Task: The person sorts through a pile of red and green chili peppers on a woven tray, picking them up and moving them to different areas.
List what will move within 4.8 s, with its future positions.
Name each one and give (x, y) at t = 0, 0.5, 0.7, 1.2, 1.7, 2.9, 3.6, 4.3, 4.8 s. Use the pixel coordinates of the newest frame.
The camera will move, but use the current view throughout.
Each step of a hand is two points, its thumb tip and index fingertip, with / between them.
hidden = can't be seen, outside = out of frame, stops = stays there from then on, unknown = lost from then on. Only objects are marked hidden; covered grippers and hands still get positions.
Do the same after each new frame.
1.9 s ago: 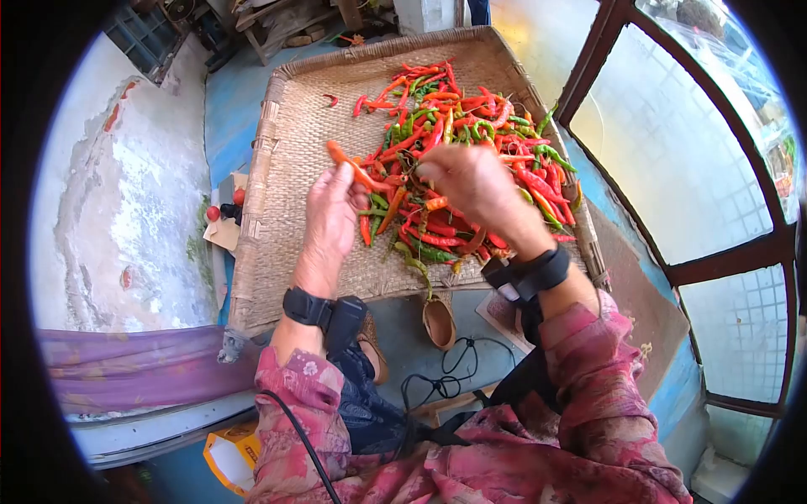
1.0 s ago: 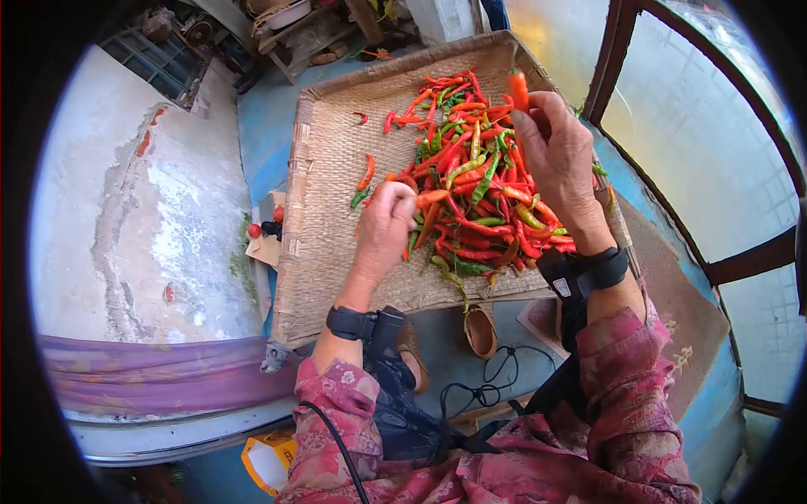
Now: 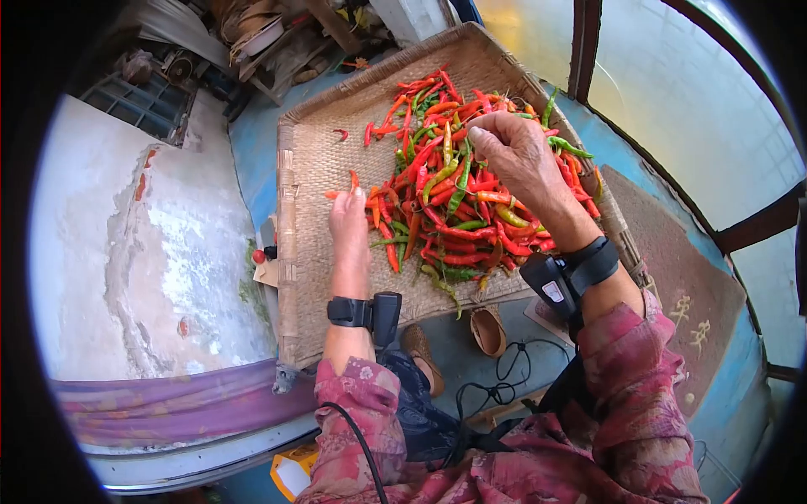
orange-red chili: (338, 194) (351, 205) (351, 205) (351, 205) (351, 205) hidden hidden hidden hidden
thin red chili: hidden (396, 145) (331, 178) (349, 212) hidden hidden hidden hidden hidden
short red chili: hidden hidden (417, 189) (422, 180) (328, 216) (323, 226) hidden hidden hidden
slender green chili: hidden hidden hidden hidden hidden hidden hidden (391, 186) (341, 256)
left hand: (360, 184)/(362, 183) (397, 166)/(397, 164) (338, 193)/(329, 190) (425, 182)/(419, 186) (319, 191)/(304, 183) (424, 208)/(413, 192) (358, 202)/(338, 190) (392, 177)/(396, 182) (438, 200)/(433, 187)
right hand: (474, 133)/(472, 138) (474, 132)/(474, 139) (461, 137)/(465, 143) (458, 140)/(463, 141) (477, 133)/(479, 135) (464, 144)/(467, 146) (472, 143)/(475, 140) (499, 191)/(500, 186) (492, 202)/(495, 193)

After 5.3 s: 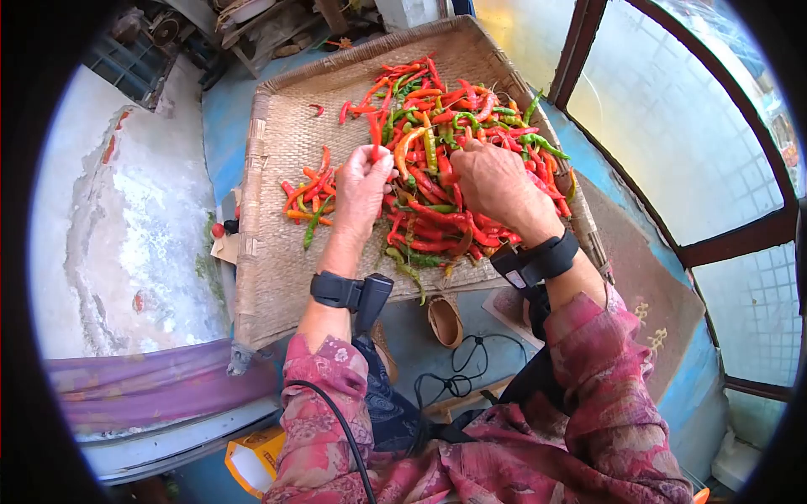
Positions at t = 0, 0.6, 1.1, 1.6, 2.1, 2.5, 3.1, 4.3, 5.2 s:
tapered red chili: (375, 134) (320, 201) hidden hidden hidden hidden hidden hidden hidden
curved orange chili: (403, 149) (407, 147) (326, 145) hidden hidden hidden hidden hidden hidden
plump orange chili: hidden (466, 124) (465, 125) (400, 156) (325, 150) hidden hidden hidden hidden
orange chili with greenish tip: hidden hidden hidden hidden hidden hidden hidden (401, 150) (321, 156)
left hand: (390, 156)/(387, 152) (393, 164)/(382, 158) (330, 157)/(342, 166) (398, 179)/(399, 176) (335, 151)/(340, 157) (498, 93)/(478, 74) (439, 117)/(428, 107) (385, 159)/(395, 150) (326, 164)/(334, 164)
right hand: (468, 175)/(470, 172) (474, 130)/(481, 134) (471, 127)/(475, 139) (405, 159)/(408, 170) (491, 116)/(484, 117) (589, 89)/(580, 87) (576, 88)/(563, 90) (413, 180)/(422, 167) (397, 190)/(398, 164)

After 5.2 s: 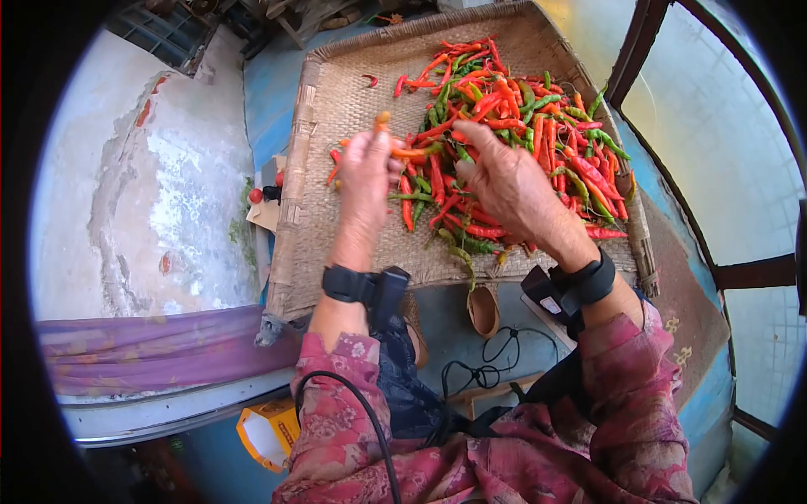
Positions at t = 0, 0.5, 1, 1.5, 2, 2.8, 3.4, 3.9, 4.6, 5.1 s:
long curved red chili: hidden hidden hidden hidden hidden (343, 172) (339, 210) stops
straight red chili: hidden hidden hidden hidden hidden hidden hidden (484, 152) (372, 118) hidden
small wrinkled green chili: hidden hidden hidden hidden hidden hidden hidden hidden (538, 99) (480, 132)
left hand: (387, 135)/(394, 135) (442, 193)/(429, 181) (385, 163)/(378, 151) (431, 165)/(429, 154) (407, 153)/(399, 152) (338, 171)/(336, 159) (470, 137)/(460, 124) (464, 166)/(458, 150) (388, 134)/(378, 132) (479, 151)/(474, 134)
right hand: (466, 170)/(468, 143) (502, 132)/(504, 112) (512, 127)/(515, 113) (507, 119)/(508, 107) (498, 120)/(499, 106) (508, 118)/(509, 106) (527, 138)/(532, 131) (532, 96)/(533, 85) (556, 89)/(547, 85) (494, 132)/(484, 125)

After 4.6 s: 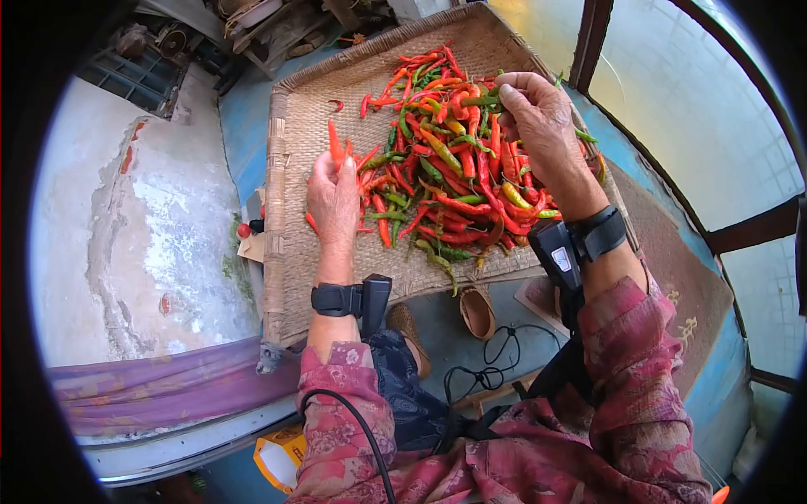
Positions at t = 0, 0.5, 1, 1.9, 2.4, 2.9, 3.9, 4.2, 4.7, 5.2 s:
small wrinkled green chili: (485, 98) (434, 141) (481, 115) (411, 161) hidden hidden hidden hidden hidden hidden
bunch of red and orange chilies: hidden hidden hidden hidden hidden (473, 91) (504, 106) (506, 106) (509, 107) (453, 126)
left hand: (351, 156)/(343, 156) (437, 159)/(431, 143) (337, 170)/(328, 151) (408, 163)/(411, 152) (322, 185)/(311, 168) (383, 180)/(374, 172) (357, 140)/(359, 142) (401, 155)/(386, 139) (363, 154)/(372, 149) (451, 156)/(439, 145)
right hand: (501, 85)/(494, 83) (443, 139)/(435, 134) (474, 118)/(465, 106) (425, 163)/(421, 155) (436, 102)/(463, 83) (472, 109)/(479, 60) (494, 112)/(494, 84) (492, 104)/(499, 86) (500, 95)/(513, 89) (433, 134)/(444, 107)

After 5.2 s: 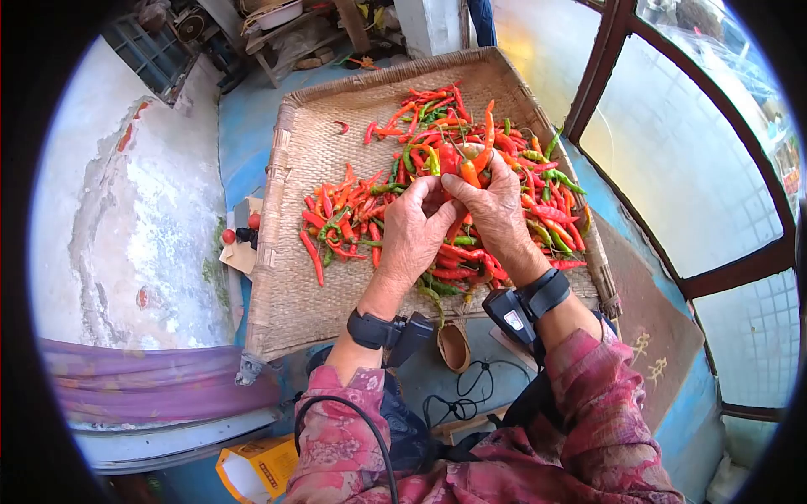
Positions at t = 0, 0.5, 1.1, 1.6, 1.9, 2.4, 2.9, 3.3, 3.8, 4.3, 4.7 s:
bunch of red and orange chilies: (465, 170) (498, 170) (471, 177) (482, 171) (461, 180) (492, 193) (462, 209) (489, 192) (465, 197) (467, 178) hidden
left hand: (460, 198)/(449, 186) (343, 177)/(352, 178) (397, 167)/(401, 170) (367, 175)/(376, 173) (434, 189)/(437, 182) (364, 185)/(344, 171) (411, 181)/(411, 174) (358, 178)/(345, 171) (414, 202)/(416, 203) (393, 187)/(386, 180) (350, 192)/(352, 189)
right hand: (448, 176)/(459, 151) (483, 159)/(484, 142) (453, 185)/(446, 160) (457, 164)/(456, 169) (437, 180)/(444, 184) (514, 133)/(494, 136) (461, 158)/(449, 157) (508, 136)/(497, 140) (477, 142)/(452, 155) (453, 160)/(448, 166) (492, 182)/(492, 170)

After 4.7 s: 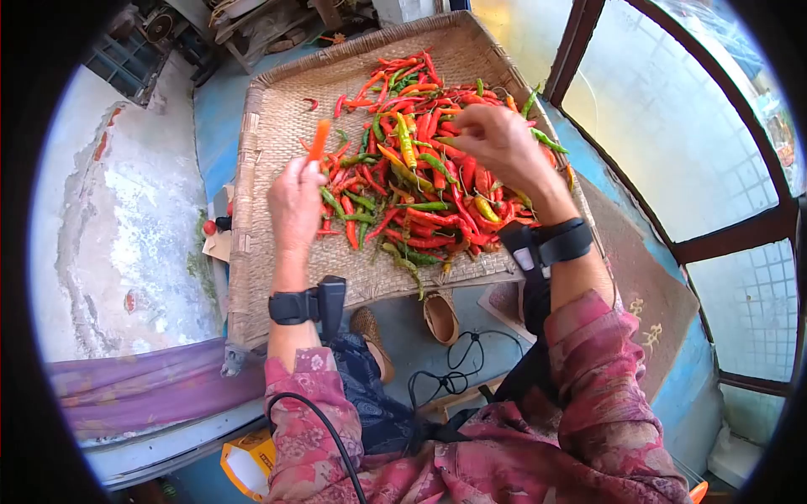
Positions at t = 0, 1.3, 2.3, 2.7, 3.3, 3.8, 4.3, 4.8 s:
yellow-green chili: (405, 141) (405, 141) (405, 141) (405, 141) (405, 141) (436, 133) (307, 165) (301, 166)
thick red chili: hidden hidden (390, 125) (302, 170) hidden hidden hidden hidden
long wrinkled red chili: hidden hidden (455, 174) (434, 159) (325, 171) hidden hidden hidden
long orange-red chili: hidden hidden (472, 161) (450, 155) (491, 140) (480, 152) (409, 164) (292, 153)
left hand: (313, 165)/(317, 163) (300, 171)/(291, 173) (387, 159)/(387, 159) (357, 164)/(351, 159) (301, 159)/(293, 161) (425, 154)/(411, 161) (300, 162)/(288, 163) (298, 168)/(292, 173)
right hand: (460, 143)/(461, 130) (468, 158)/(501, 156) (439, 125)/(441, 126) (443, 105)/(439, 119) (505, 79)/(473, 94) (475, 93)/(475, 124) (419, 129)/(418, 132) (451, 117)/(452, 113)

